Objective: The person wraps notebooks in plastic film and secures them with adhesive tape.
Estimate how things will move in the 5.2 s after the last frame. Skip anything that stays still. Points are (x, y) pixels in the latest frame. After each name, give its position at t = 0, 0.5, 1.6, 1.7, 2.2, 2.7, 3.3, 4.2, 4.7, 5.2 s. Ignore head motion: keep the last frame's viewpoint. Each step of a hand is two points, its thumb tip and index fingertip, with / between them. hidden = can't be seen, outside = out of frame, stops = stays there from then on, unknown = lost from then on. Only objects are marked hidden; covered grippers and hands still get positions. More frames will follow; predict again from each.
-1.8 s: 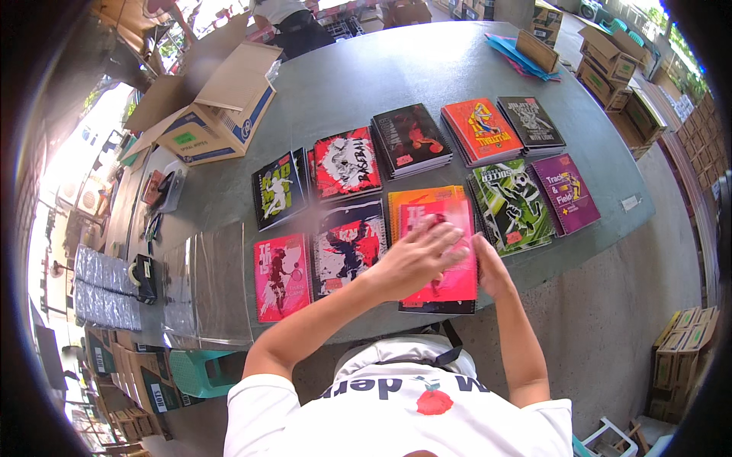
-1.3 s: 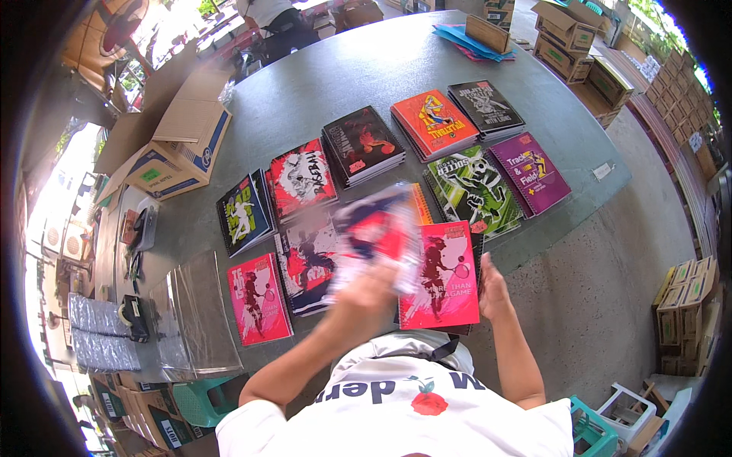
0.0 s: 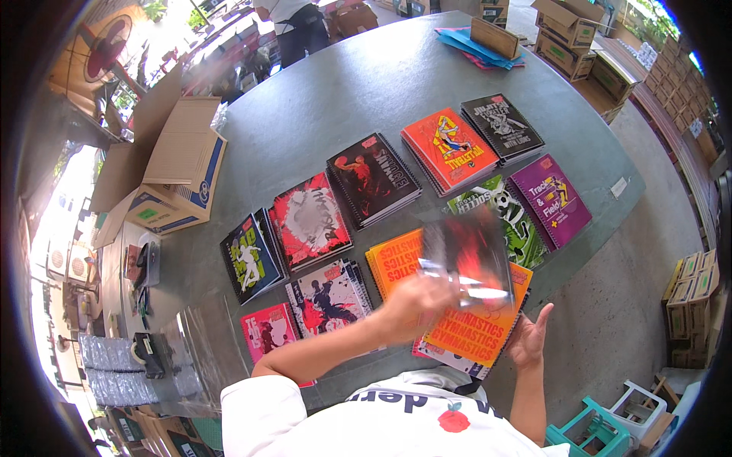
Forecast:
stack of spiral notebooks: (471, 320) (487, 321) (502, 332) (502, 333) (495, 318) (497, 315) (499, 334) (418, 420) (180, 377) (167, 335)
pink tennis notebook: (441, 297) (441, 296) (463, 294) (461, 294) hidden hidden hidden hidden hidden hidden
orange gymnastics notebook: (475, 320) (462, 310) hidden hidden hidden hidden hidden hidden hidden hidden
black Savage notebook: (467, 257) (492, 320) (542, 301) (542, 303) hidden hidden hidden hidden hidden hidden
red and white baseball notebook: (309, 219) (358, 175) (509, 294) (508, 295) hidden hidden hidden hidden hidden hidden
green soccer notebook: (509, 223) (509, 223) (499, 345) (500, 345) (519, 312) (469, 373) hidden hidden hidden hidden
orange volleyball notebook: (450, 146) (450, 146) (450, 146) (448, 144) (486, 327) (493, 313) (487, 290) hidden hidden hidden
black jiu-jitsu notebook: (501, 126) (501, 126) (501, 126) (501, 126) (501, 126) (508, 122) (491, 337) hidden hidden hidden
purple track and field notebook: (550, 200) (550, 200) (550, 200) (550, 200) (550, 200) (550, 200) (554, 200) (275, 347) (158, 378) hidden
left hand: (439, 280)/(442, 267) (343, 213)/(340, 186) (474, 177)/(461, 155) (460, 172)/(454, 162) (467, 275)/(478, 279) (488, 135)/(486, 132) (530, 213)/(552, 212) (366, 408)/(386, 437) (158, 400)/(132, 388) (166, 356)/(153, 336)
right hand: (525, 309)/(504, 301) (526, 322)/(506, 315) (516, 349)/(517, 325) (516, 344)/(514, 326) (515, 323)/(503, 309) (514, 328)/(504, 321) (509, 347)/(503, 338) (464, 407)/(441, 387) (180, 345)/(186, 350) (163, 310)/(173, 314)

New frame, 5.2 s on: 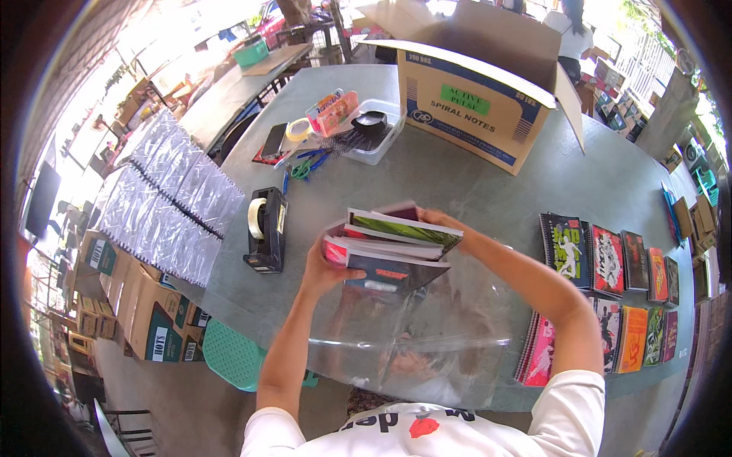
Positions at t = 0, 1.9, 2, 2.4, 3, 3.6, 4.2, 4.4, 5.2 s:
stack of spiral notebooks: (389, 249) (393, 318) (396, 317) (404, 312) (405, 312) (404, 314) (401, 311) (407, 315) (400, 318)
clear plastic film sheet: (406, 326) (406, 326) (406, 326) (406, 326) (406, 326) (409, 311) (413, 307) (408, 310) (407, 316)
left hand: (359, 274)/(341, 228) (372, 324)/(369, 295) (369, 323)/(370, 295) (371, 354)/(374, 332) (372, 347)/(369, 333) (323, 340)/(323, 322) (405, 281)/(387, 245) (407, 288)/(391, 251) (455, 259)/(457, 253)
right hand: (420, 216)/(403, 227) (395, 338)/(428, 307) (400, 336)/(421, 311) (410, 338)/(429, 344) (467, 330)/(488, 320) (498, 343)/(489, 349) (409, 332)/(422, 335) (389, 325)/(402, 335) (371, 342)/(385, 317)

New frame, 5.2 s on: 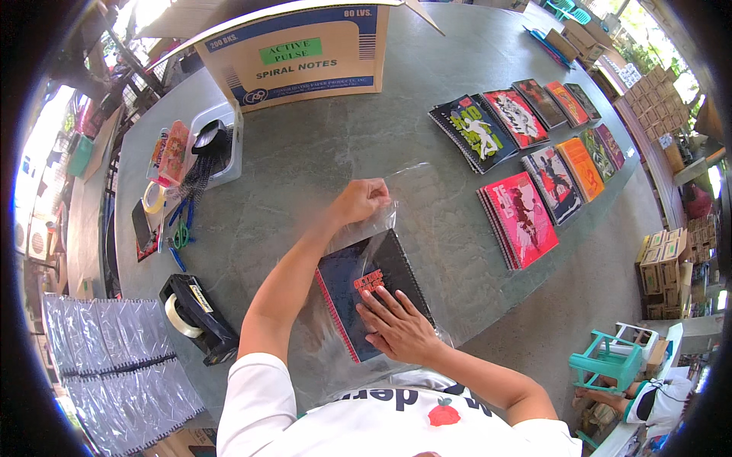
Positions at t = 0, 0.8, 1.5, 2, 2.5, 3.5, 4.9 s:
clear plastic film sheet: (372, 280) (356, 296) (352, 294) (369, 289) (367, 283) (373, 295) (373, 289)
left hand: (378, 204)/(376, 198) (327, 317)/(278, 294) (297, 309)/(276, 301) (373, 312)/(362, 318) (382, 314)/(375, 312) (204, 350)/(208, 349) (359, 279)/(325, 272)
right hand: (367, 337)/(360, 307) (367, 307)/(355, 277) (362, 313)/(348, 282) (383, 318)/(350, 269) (337, 243)/(338, 228) (402, 304)/(385, 288) (387, 292)/(392, 228)

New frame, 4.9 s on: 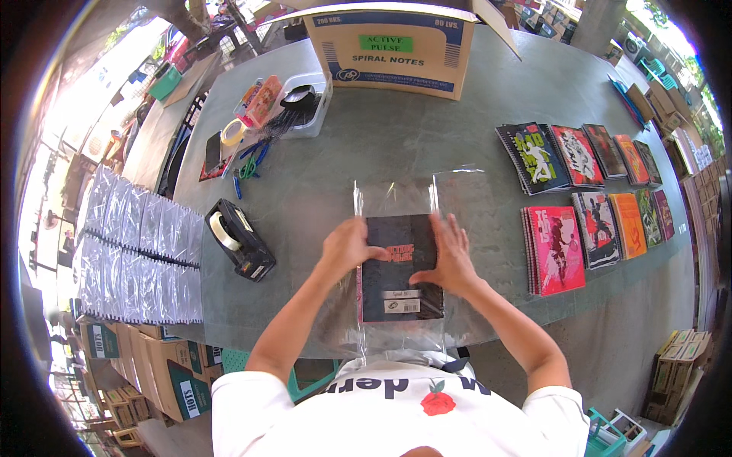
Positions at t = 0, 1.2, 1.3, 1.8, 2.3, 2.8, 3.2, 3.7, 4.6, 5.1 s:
stack of spiral notebooks: (400, 267) (405, 257) (409, 258) (416, 251) (404, 255) (400, 260) (404, 259) (409, 261) stops
clear plastic film sheet: (400, 267) (406, 265) (409, 263) (411, 263) (407, 251) (400, 264) (405, 253) (409, 256) (408, 253) (408, 274)
left hand: (390, 253)/(364, 239) (364, 339)/(390, 322) (349, 308)/(370, 294) (408, 266)/(410, 263) (410, 285)/(396, 248) (387, 277)/(386, 232) (369, 303)/(368, 263) (379, 297)/(384, 279) (386, 260)/(377, 231) (378, 303)/(390, 290)
right hand: (411, 273)/(435, 217) (437, 286)/(447, 266) (438, 290)/(442, 273) (419, 295)/(409, 280) (417, 303)/(419, 274) (417, 270)/(410, 226) (444, 289)/(438, 264) (424, 292)/(423, 274) (427, 266)/(425, 230) (421, 300)/(410, 268)

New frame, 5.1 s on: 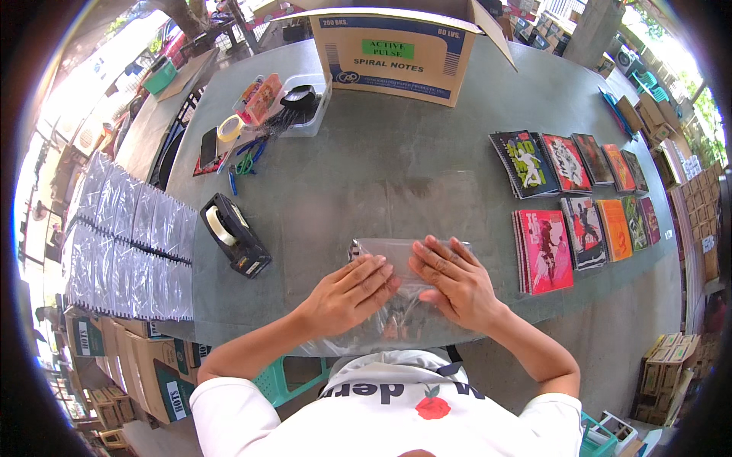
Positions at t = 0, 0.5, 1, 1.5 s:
stack of spiral notebooks: (409, 260) (401, 263) (401, 261) (395, 254)
left hand: (380, 297)/(393, 284) (221, 247)/(227, 259) (252, 271)/(255, 277) (401, 273)/(398, 275)
right hand: (421, 294)/(412, 263) (427, 278)/(417, 255) (428, 273)/(417, 251) (422, 282)/(414, 251)

